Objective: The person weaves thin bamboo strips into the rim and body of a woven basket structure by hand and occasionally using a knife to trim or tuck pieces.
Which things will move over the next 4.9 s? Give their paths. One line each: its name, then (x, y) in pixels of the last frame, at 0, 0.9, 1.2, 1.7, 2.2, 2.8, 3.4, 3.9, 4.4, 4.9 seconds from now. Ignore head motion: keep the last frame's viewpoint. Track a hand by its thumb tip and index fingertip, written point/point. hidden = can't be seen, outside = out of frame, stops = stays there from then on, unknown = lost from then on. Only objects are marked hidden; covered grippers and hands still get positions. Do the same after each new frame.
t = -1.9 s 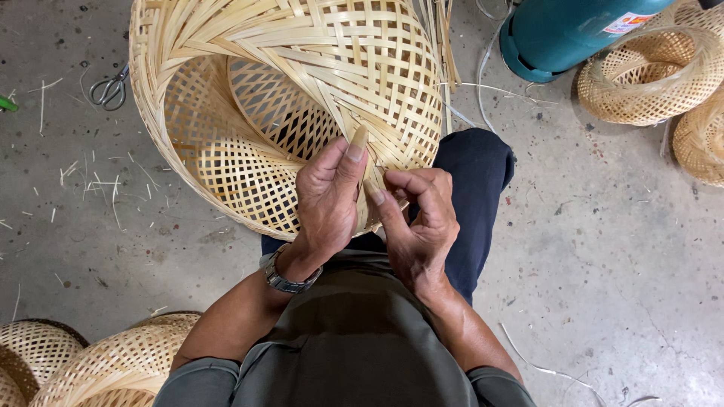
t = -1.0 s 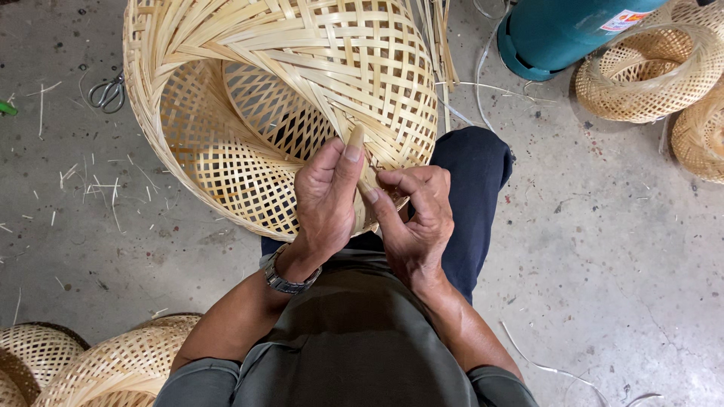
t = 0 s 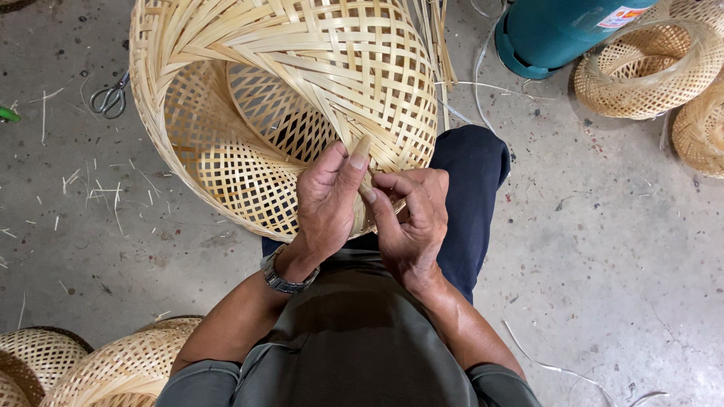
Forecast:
large round woven bamboo basket: (284, 95) (295, 92) (306, 100) (306, 101) (308, 100) (310, 101) (314, 106) (308, 104) (295, 97) (293, 98)
left hand: (358, 159)/(373, 160) (351, 177)/(374, 137) (354, 178)/(376, 130) (360, 181)/(381, 131) (367, 179)/(386, 131) (361, 163)/(381, 130) (363, 164)/(385, 138) (363, 163)/(386, 133) (355, 157)/(377, 126) (373, 170)/(374, 127)
right hand: (366, 192)/(378, 181) (385, 196)/(379, 164) (402, 185)/(403, 158) (392, 183)/(413, 127) (394, 188)/(405, 129) (394, 201)/(392, 177) (373, 194)/(399, 167) (374, 194)/(396, 189) (374, 197)/(395, 183) (382, 197)/(410, 171)

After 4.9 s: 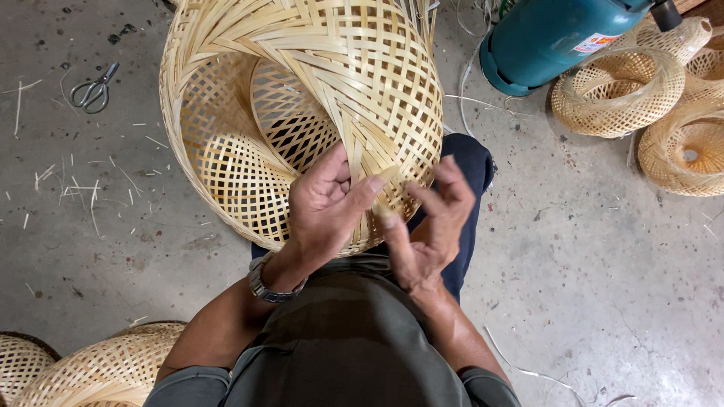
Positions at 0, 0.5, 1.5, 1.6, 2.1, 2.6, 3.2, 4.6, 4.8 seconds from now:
large round woven bamboo basket: (301, 106) (298, 91) (275, 98) (275, 97) (279, 98) (277, 100) stops
left hand: (375, 177)/(377, 136) (370, 183)/(373, 141) (351, 158)/(364, 147) (351, 159)/(364, 148) (350, 160)/(364, 147) (350, 158)/(361, 162) (346, 160)/(361, 171) (349, 160)/(362, 157) (346, 157)/(360, 142)
right hand: (382, 204)/(409, 179) (366, 207)/(430, 145) (354, 211)/(371, 179) (356, 207)/(373, 179) (355, 207)/(369, 180) (352, 207)/(365, 182) (354, 204)/(365, 180) (353, 203)/(365, 174) (351, 205)/(365, 173)

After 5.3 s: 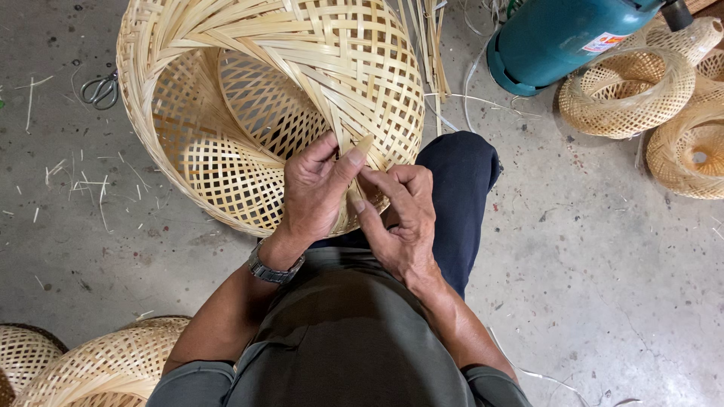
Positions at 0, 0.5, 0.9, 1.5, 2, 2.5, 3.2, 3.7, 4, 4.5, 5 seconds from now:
large round woven bamboo basket: (270, 98) (283, 99) (281, 99) (283, 97) (278, 98) (283, 97) (289, 93) (287, 94) stops
left hand: (356, 157)/(367, 136) (360, 154)/(369, 130) (356, 154)/(367, 127) (355, 154)/(369, 132) (357, 155)/(370, 135) (353, 175)/(367, 128) (347, 166)/(359, 136) (356, 152)/(370, 143) (356, 150)/(367, 149) (356, 155)/(367, 157) (357, 163)/(360, 137)
right hand: (356, 204)/(367, 173) (384, 171)/(416, 106) (380, 169)/(414, 101) (381, 168)/(420, 100) (383, 172)/(420, 100) (383, 174)/(404, 118) (385, 180)/(409, 122) (383, 177)/(406, 124) (386, 179)/(406, 125) (384, 175)/(408, 128) (375, 184)/(393, 145)

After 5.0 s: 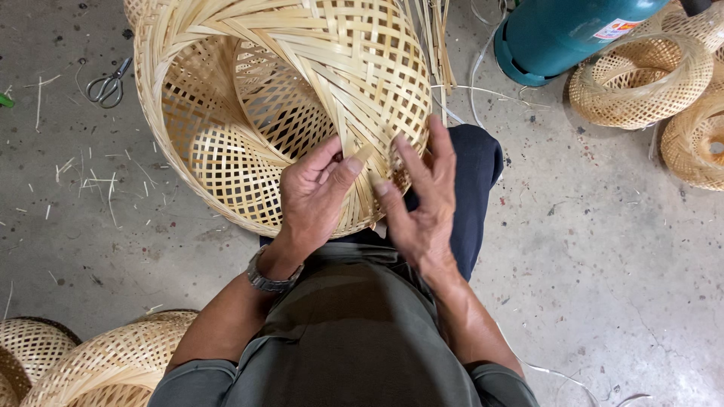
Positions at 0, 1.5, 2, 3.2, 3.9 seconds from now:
large round woven bamboo basket: (283, 96) (273, 99) (281, 95) (286, 94) outside
left hand: (357, 161)/(359, 135) (364, 157)/(363, 144) (359, 145)/(363, 128) (359, 132)/(352, 124) (441, 147)/(449, 103)
right hand: (375, 182)/(393, 143) (356, 201)/(366, 180) (372, 184)/(415, 128) (368, 189)/(430, 126) (433, 178)/(436, 105)

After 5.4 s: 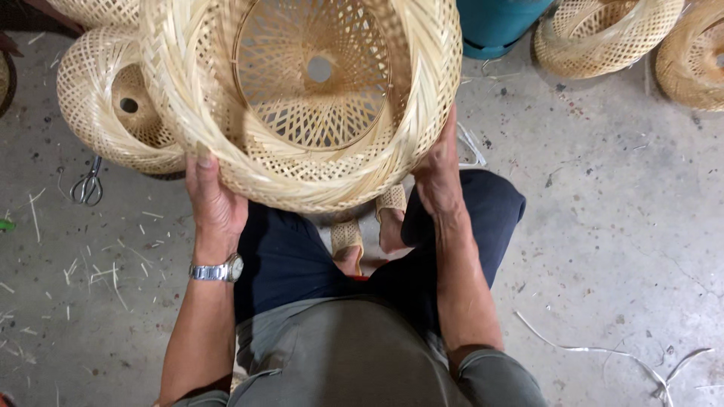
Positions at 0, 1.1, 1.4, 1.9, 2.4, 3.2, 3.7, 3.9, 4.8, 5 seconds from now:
large round woven bamboo basket: (301, 68) (337, 53) (331, 49) (313, 62) (335, 137) (326, 136) (320, 146) (311, 140) (194, 101) (175, 147)
left hand: (204, 160)/(205, 117) (264, 166)/(181, 107) (271, 153)/(190, 114) (243, 161)/(188, 111) (227, 143)/(208, 87) (229, 183)/(216, 129) (213, 191)/(207, 126) (204, 200)/(197, 123) (316, 214)/(252, 129) (329, 185)/(302, 139)
right hand: (438, 147)/(447, 89) (424, 143)/(444, 97) (418, 144)/(444, 97) (408, 127)/(456, 75) (412, 108)/(440, 2) (432, 113)/(455, 40) (424, 119)/(426, 61) (409, 136)/(426, 48) (338, 183)/(368, 121) (319, 212)/(338, 179)

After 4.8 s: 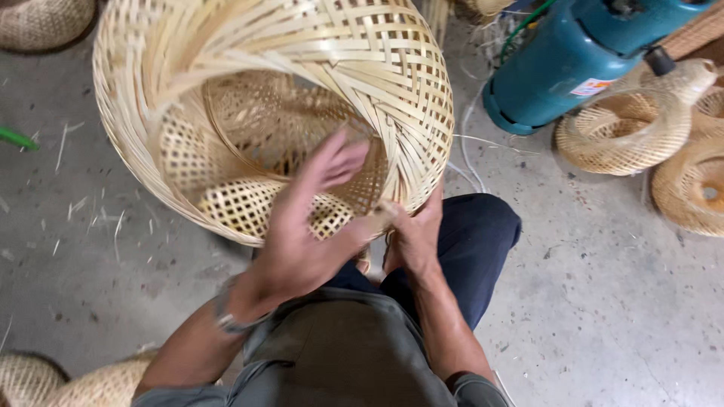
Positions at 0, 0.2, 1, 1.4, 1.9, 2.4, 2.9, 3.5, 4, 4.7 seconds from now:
large round woven bamboo basket: (274, 99) (244, 135) (265, 162) (262, 163) (263, 166) (264, 166) (263, 167) (265, 166) (263, 171) (269, 168)
left hand: (376, 226)/(340, 137) (383, 203)/(366, 155) (358, 204)/(358, 183) (339, 197)/(349, 212) (341, 197)/(355, 208) (343, 196)/(358, 198) (343, 195)/(358, 201) (346, 194)/(357, 208) (348, 197)/(361, 204) (366, 211)/(373, 192)
right hand: (384, 203)/(419, 154) (352, 226)/(371, 199) (379, 226)/(380, 207) (371, 223)/(375, 200) (360, 220)/(376, 204) (361, 218)/(375, 205) (360, 216)/(373, 208) (362, 216)/(372, 207) (365, 215)/(375, 209) (372, 225)/(396, 199)

